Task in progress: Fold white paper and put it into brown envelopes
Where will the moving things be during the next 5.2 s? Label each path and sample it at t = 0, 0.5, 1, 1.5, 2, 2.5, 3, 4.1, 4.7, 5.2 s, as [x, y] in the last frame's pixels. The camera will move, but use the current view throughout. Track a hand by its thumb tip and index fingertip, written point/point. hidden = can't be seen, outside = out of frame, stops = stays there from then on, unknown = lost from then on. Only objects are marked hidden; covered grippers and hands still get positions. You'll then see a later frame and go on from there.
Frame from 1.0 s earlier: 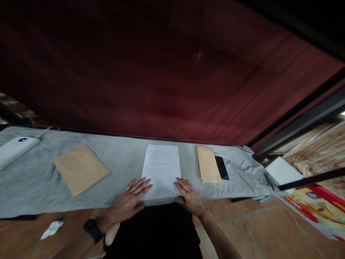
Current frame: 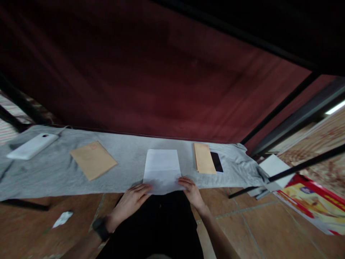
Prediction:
white sheet of paper: [162, 171] [163, 172] [164, 160] stops
left hand: [147, 194]/[153, 189] [144, 180]/[152, 175] [147, 167]/[148, 166] [147, 165]/[147, 157] [148, 166]/[149, 161] [163, 161]/[164, 153] [157, 159]/[157, 151] [158, 172]/[157, 163] [164, 163]/[166, 155] [159, 158]/[160, 150]
right hand: [185, 189]/[177, 183] [184, 183]/[178, 178] [181, 166]/[179, 167] [179, 165]/[178, 160] [179, 165]/[178, 161] [164, 154]/[162, 151] [163, 158]/[165, 152] [166, 171]/[169, 162] [166, 160]/[167, 153] [168, 156]/[170, 151]

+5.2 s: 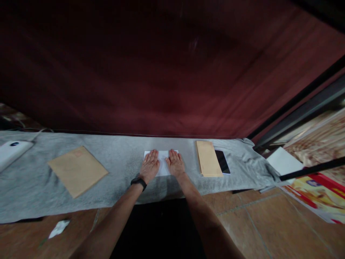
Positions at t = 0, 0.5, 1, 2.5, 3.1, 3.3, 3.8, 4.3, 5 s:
white sheet of paper: [162, 163] [162, 164] [162, 163] [171, 163] [164, 171] stops
left hand: [157, 162]/[158, 152] [147, 164]/[145, 154] [155, 170]/[154, 160] [156, 172]/[151, 164] [155, 174]/[155, 164] [165, 177]/[166, 167] [152, 178]/[149, 167] [166, 170]/[168, 159] [155, 170]/[154, 159]
right hand: [167, 159]/[169, 152] [175, 162]/[179, 153] [168, 170]/[170, 160] [181, 169]/[181, 168] [172, 176]/[170, 168] [167, 179]/[165, 168] [176, 178]/[178, 168] [166, 167]/[166, 158] [170, 166]/[173, 157]

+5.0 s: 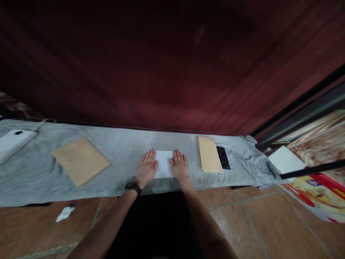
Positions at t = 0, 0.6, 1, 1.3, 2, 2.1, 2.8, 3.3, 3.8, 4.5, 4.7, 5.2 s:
white sheet of paper: [163, 164] [164, 164] [165, 165] [165, 164] [164, 164] [164, 165] [165, 164] [164, 164] [165, 164] [171, 166] [174, 168] [165, 164]
left hand: [156, 163]/[155, 153] [152, 164]/[150, 154] [152, 165]/[149, 155] [162, 172]/[160, 160] [155, 177]/[153, 165] [160, 174]/[161, 162] [159, 162]/[158, 152] [150, 164]/[148, 154] [150, 164]/[148, 154] [171, 187]/[176, 176] [169, 182]/[175, 173] [159, 168]/[156, 168]
right hand: [171, 160]/[174, 152] [168, 173]/[171, 162] [171, 182]/[174, 170] [174, 183]/[177, 171] [177, 176]/[180, 166] [174, 172]/[175, 162] [172, 160]/[176, 152] [182, 161]/[184, 154] [182, 162]/[182, 160] [185, 172]/[185, 174] [189, 174]/[188, 175] [180, 174]/[177, 165]

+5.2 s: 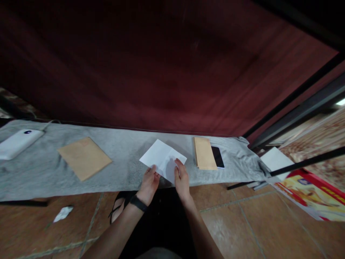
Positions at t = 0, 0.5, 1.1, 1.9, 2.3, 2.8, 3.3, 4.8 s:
white sheet of paper: [163, 160] [156, 159] [156, 160] [158, 162] [157, 160] [158, 162] stops
left hand: [158, 164]/[155, 164] [156, 168]/[153, 166] [164, 167]/[164, 162] [148, 161]/[145, 153] [160, 160]/[163, 153] [146, 161]/[143, 152] [141, 166]/[137, 163] [150, 179]/[153, 176]
right hand: [176, 168]/[174, 161] [162, 171]/[161, 162] [154, 174]/[155, 162] [172, 167]/[174, 158] [162, 160]/[162, 152] [169, 160]/[173, 152] [176, 162]/[178, 155] [173, 174]/[169, 172]

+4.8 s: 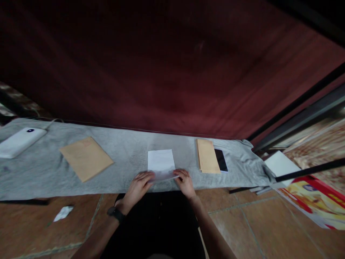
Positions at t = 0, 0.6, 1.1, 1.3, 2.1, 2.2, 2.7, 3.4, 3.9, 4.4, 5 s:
white sheet of paper: [161, 165] [161, 159] stops
left hand: [153, 182]/[156, 179] [150, 160]/[150, 164] [150, 156]/[148, 159] [151, 156]/[148, 157] [160, 167]/[164, 157] [161, 168]/[163, 157] [161, 174]/[159, 159] [152, 171]/[153, 160] [152, 171]/[153, 159] [162, 170]/[162, 159] [156, 166]/[152, 155]
right hand: [175, 177]/[172, 174] [173, 159]/[172, 161] [172, 156]/[174, 157] [172, 156]/[173, 154] [161, 168]/[160, 159] [161, 168]/[159, 159] [167, 167]/[168, 158] [153, 164]/[153, 156] [169, 159]/[171, 151] [164, 172]/[163, 162] [165, 171]/[165, 161]

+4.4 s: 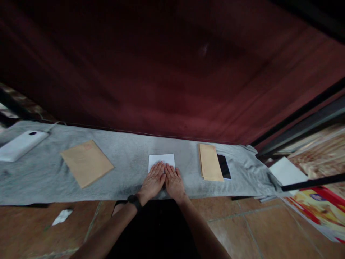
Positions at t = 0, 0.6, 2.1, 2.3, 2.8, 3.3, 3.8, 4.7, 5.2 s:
white sheet of paper: [162, 163] [161, 163] [160, 164] [161, 163] [162, 163] [172, 161] [162, 167] stops
left hand: [163, 177]/[164, 165] [157, 172]/[153, 161] [149, 168]/[148, 159] [150, 168]/[150, 161] unknown
right hand: [165, 179]/[164, 168] [166, 177]/[166, 167] [170, 168]/[171, 159] [162, 175]/[164, 165] [160, 176]/[164, 164] [175, 165]/[170, 164] [168, 176]/[167, 167] [171, 175]/[173, 166] [162, 170]/[163, 161]

